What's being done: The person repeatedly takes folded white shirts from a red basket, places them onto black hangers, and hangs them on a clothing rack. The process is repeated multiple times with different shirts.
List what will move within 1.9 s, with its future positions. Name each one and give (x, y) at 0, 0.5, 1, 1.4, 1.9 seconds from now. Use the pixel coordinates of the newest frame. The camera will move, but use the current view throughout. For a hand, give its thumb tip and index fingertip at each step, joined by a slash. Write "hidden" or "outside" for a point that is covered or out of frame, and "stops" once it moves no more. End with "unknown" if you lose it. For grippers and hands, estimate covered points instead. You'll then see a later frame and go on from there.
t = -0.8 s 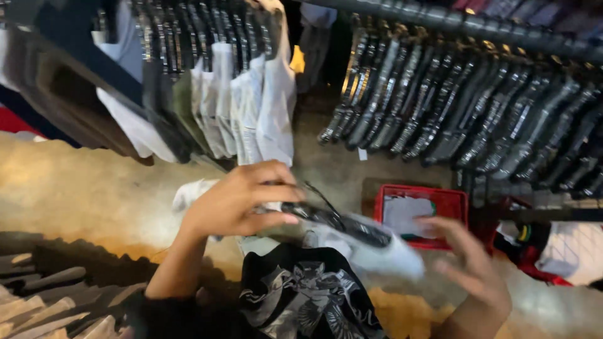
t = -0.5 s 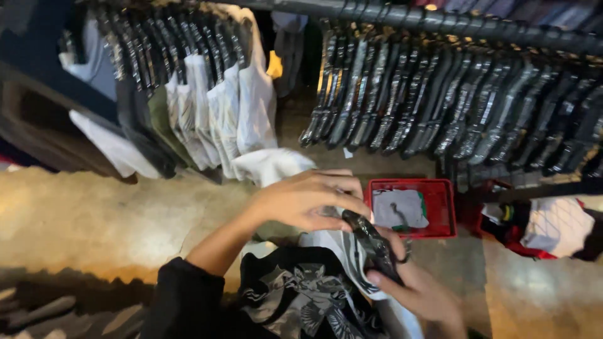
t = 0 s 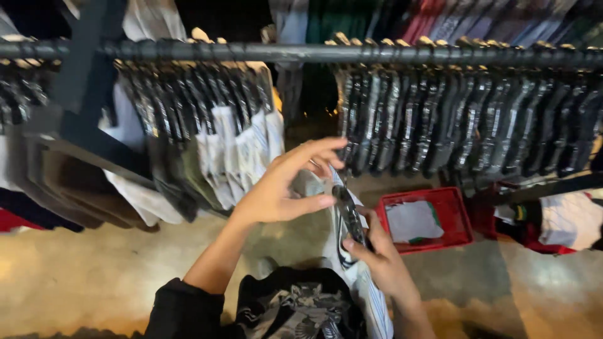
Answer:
white striped shirt on black hanger: (347, 240) (307, 151) (292, 138) (298, 127) (298, 127)
left hand: (332, 201)/(348, 150) (308, 74)/(299, 49) (280, 65)/(275, 41) (302, 95)/(302, 71) (388, 193)/(398, 182)
right hand: (345, 240)/(352, 210) (306, 134)/(318, 114) (276, 114)/(285, 101) (304, 127)/(311, 112) (407, 218)/(408, 216)

